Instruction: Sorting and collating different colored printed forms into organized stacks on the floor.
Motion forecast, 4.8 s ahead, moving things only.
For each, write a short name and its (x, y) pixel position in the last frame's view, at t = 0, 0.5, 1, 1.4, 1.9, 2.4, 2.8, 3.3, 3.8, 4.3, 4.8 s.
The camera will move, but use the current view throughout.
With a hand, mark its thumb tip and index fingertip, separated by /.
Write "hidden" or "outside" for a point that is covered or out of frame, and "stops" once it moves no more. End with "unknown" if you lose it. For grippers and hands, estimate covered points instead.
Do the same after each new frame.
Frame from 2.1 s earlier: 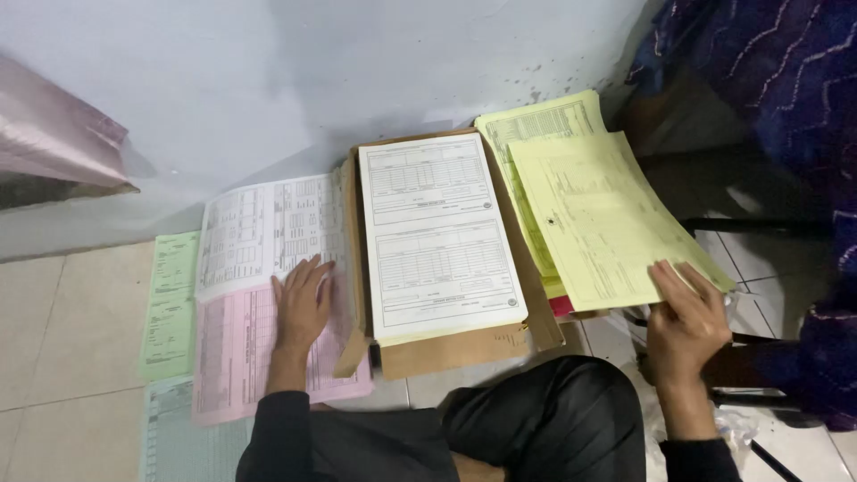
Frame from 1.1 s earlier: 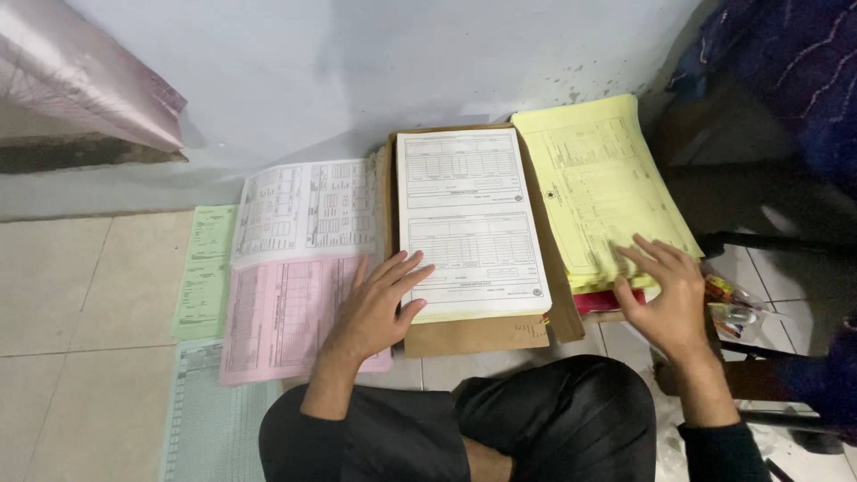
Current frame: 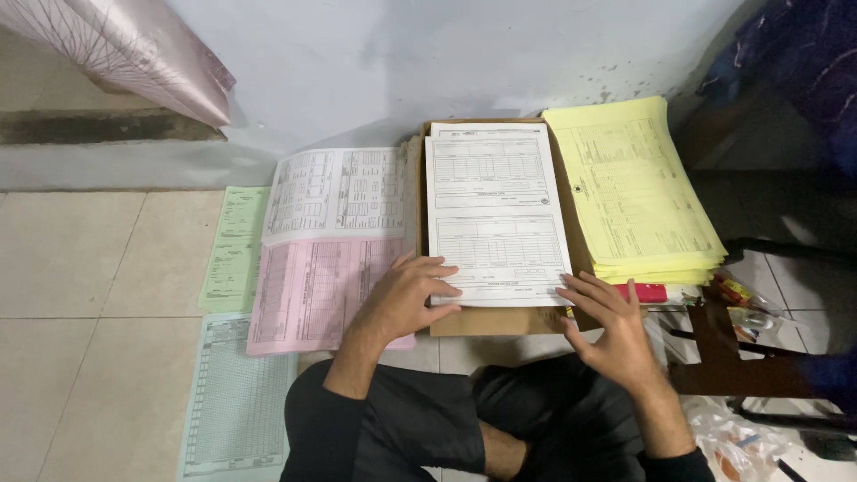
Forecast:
white two-part form with round logos: (494, 214) (492, 219) (489, 267) (410, 290) (355, 265) (303, 216) (329, 212) (329, 200) stops
left hand: (453, 312)/(454, 297) (449, 297)/(457, 295) (428, 295)/(436, 294) (321, 365)/(321, 317) (343, 294)/(327, 276) (302, 254)/(265, 251) (317, 245)/(262, 234) (333, 233)/(268, 225) (376, 234)/(362, 220) (378, 230)/(364, 213) (382, 229)/(368, 207)
right hand: (568, 323)/(557, 296) (573, 317)/(568, 293) (554, 295)/(553, 264) (498, 299)/(496, 284) (411, 335)/(409, 299) (520, 315)/(530, 288) (528, 312)/(534, 292) (525, 313)/(530, 292) (520, 322)/(527, 294) (552, 335)/(539, 316) (554, 331)/(540, 311)

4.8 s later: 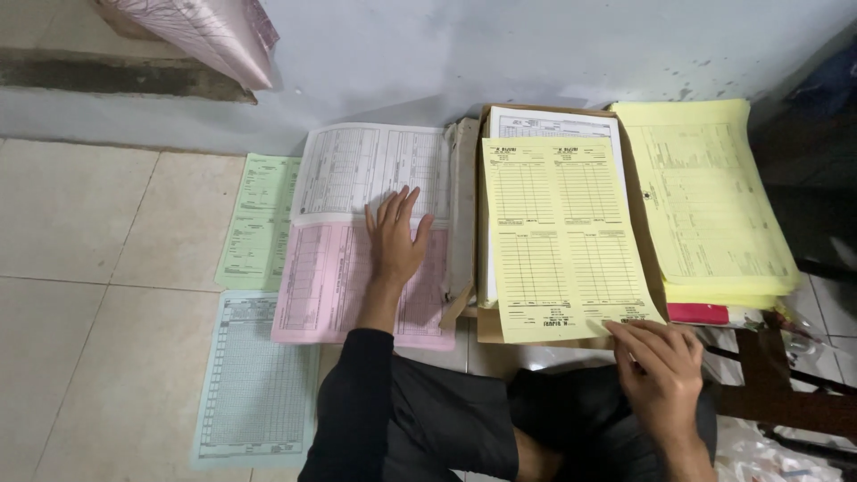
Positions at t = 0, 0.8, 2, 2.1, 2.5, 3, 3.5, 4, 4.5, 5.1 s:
yellow four-part receipt form: (565, 230) (693, 249) (696, 188) stops
white dense grid form: (552, 126) (552, 126) (552, 126) (552, 126) (548, 206) (549, 218) (552, 225) (563, 254) (504, 256) (388, 210)
left hand: (429, 216)/(416, 191) (504, 337)/(513, 306) (519, 293)/(523, 275) (519, 290)/(518, 275) (513, 277)/(512, 266) (533, 322)/(523, 288) (513, 309)/(517, 309) (528, 309)/(536, 312) (526, 373)/(451, 306) (365, 227)/(327, 215)
right hand: (620, 346)/(611, 324) (773, 328)/(775, 333) (719, 296)/(718, 282) (704, 302)/(704, 287) (662, 314)/(659, 294) (630, 322)/(624, 313) (655, 324)/(650, 302) (637, 335)/(628, 307) (580, 316)/(580, 307) (549, 294)/(551, 272)

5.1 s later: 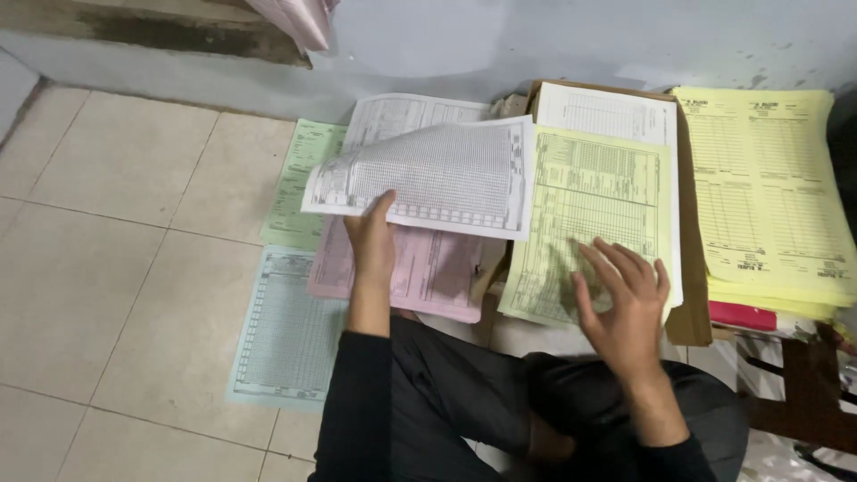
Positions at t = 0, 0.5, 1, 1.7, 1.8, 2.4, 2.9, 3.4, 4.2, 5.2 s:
white dense grid form: (426, 177) (410, 171) (409, 149) (418, 144) stops
pale yellow-green table form: (592, 224) (592, 224) (592, 224) (592, 224) (592, 224) (594, 223) (601, 229) (655, 255) (769, 217) (764, 184)
left hand: (401, 188)/(367, 174) (382, 191)/(328, 177) (385, 178)/(327, 172) (456, 190)/(439, 170) (458, 189)/(440, 167) (468, 193)/(454, 167) (471, 195)/(463, 171) (471, 199)/(467, 179) (464, 197)/(463, 178) (537, 262)/(555, 217)
right hand: (577, 272)/(582, 250) (581, 277)/(591, 260) (579, 277)/(588, 260) (578, 279)/(588, 262) (577, 289)/(585, 265) (601, 354)/(605, 292) (638, 343)/(630, 319) (726, 350)/(717, 333) (836, 322)/(840, 294) (777, 312)/(771, 277)

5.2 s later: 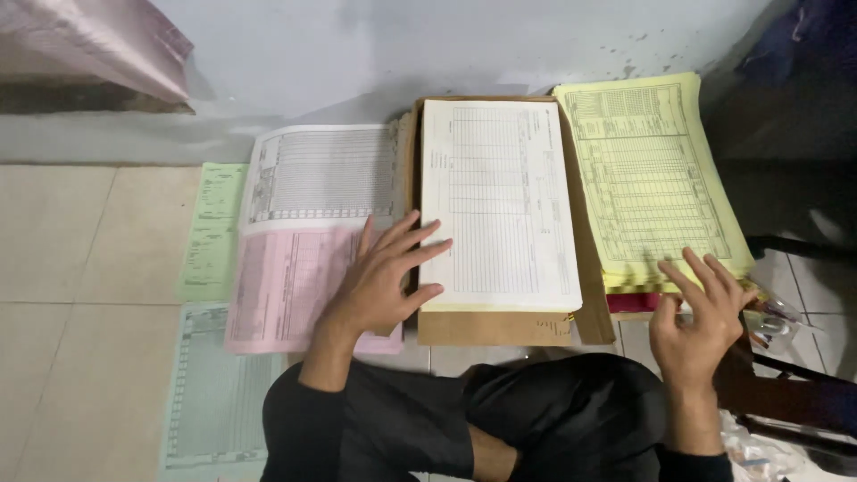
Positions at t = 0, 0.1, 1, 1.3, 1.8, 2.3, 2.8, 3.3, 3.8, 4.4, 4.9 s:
white lightly lined form: (495, 201) (495, 201) (502, 304) (497, 302) (360, 237) (315, 197) (318, 185) stops
yellow two-table form: hidden hidden (482, 194) (482, 194) (482, 194) (482, 194) (482, 194) (482, 194) (480, 201) (512, 229) (663, 238)
left hand: (440, 293)/(449, 245) (440, 282)/(453, 251) (429, 291)/(370, 243) (403, 285)/(367, 252) (317, 275)/(274, 251) (298, 230)/(257, 220) (324, 215)/(274, 204) (377, 221)/(357, 206) (379, 219)/(357, 201) (393, 259)/(386, 235) (443, 311)/(448, 285)
right hand: (674, 300)/(661, 268) (659, 313)/(648, 284) (572, 362)/(573, 347) (555, 364)/(559, 352) (534, 348)/(536, 323) (504, 313)/(503, 287) (504, 311)/(503, 287) (506, 310)/(501, 286) (510, 316)/(502, 294) (571, 330)/(556, 317) (745, 321)/(736, 325)

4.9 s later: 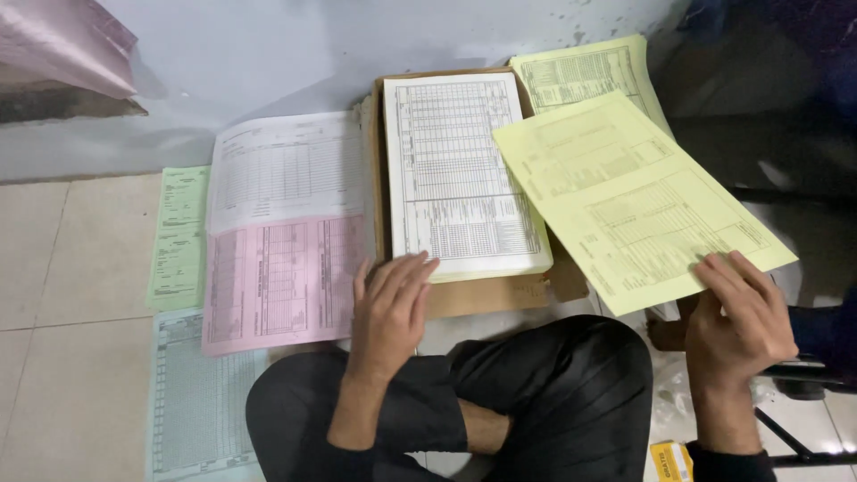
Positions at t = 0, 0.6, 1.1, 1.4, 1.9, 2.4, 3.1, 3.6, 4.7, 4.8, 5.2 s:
yellow two-table form: (632, 195) (613, 133) stops
white detailed table form: (459, 174) (459, 174) (470, 167) (473, 206) (461, 289) (273, 195) (274, 181) (282, 175) (287, 167) stops
yellow lined form: hidden hidden (464, 167) (464, 167) (464, 167) (464, 167) (464, 167) (464, 167) (495, 186) (514, 196) (635, 199)
left hand: (429, 287)/(432, 260) (420, 260)/(434, 230) (436, 235)/(437, 223) (463, 288)/(457, 267) (392, 319)/(367, 286) (268, 270)/(221, 262) (301, 212)/(241, 213) (338, 207)/(309, 202) (356, 200)/(323, 188) (368, 203)/(338, 177) (354, 198)/(330, 180)
right hand: (712, 265)/(704, 270) (664, 219)/(657, 203) (632, 251)/(630, 204) (566, 272)/(555, 259) (557, 334)/(553, 313) (519, 340)/(539, 295) (498, 289)/(503, 254) (479, 285)/(477, 257) (566, 267)/(553, 254) (581, 255)/(579, 251) (698, 278)/(697, 276)

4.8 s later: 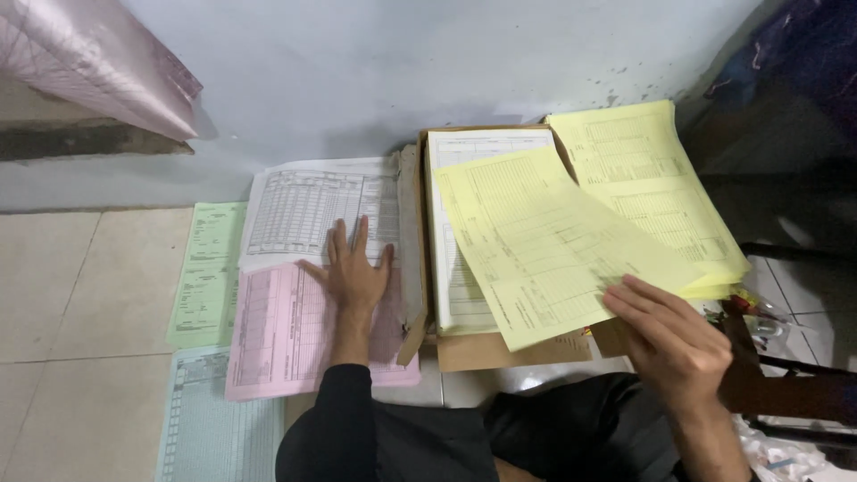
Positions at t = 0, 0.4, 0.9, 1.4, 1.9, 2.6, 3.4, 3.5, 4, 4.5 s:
yellow lined form: (546, 245) (665, 250) (643, 201) (634, 190) stops
white two-part form with dark seals: (462, 161) (462, 161) (462, 161) (462, 161) (462, 161) (513, 231) (432, 286) (377, 322) (301, 311) (299, 265)
left hand: (392, 245)/(363, 219) (378, 240)/(354, 221) (382, 234)/(353, 219) (388, 236)/(363, 223) (460, 296)/(467, 253) (462, 301)/(468, 273) (378, 392)/(343, 320) (373, 398)/(355, 327) (241, 303)/(223, 283) (243, 281)/(204, 282)
right hand: (615, 305)/(614, 301) (735, 330)/(735, 329) (703, 288)/(702, 277) (683, 285)/(674, 259) (655, 285)/(657, 258) (592, 315)/(594, 282) (461, 341)/(463, 335) (410, 355)/(407, 352) (445, 361)/(451, 309) (531, 313)/(538, 279)

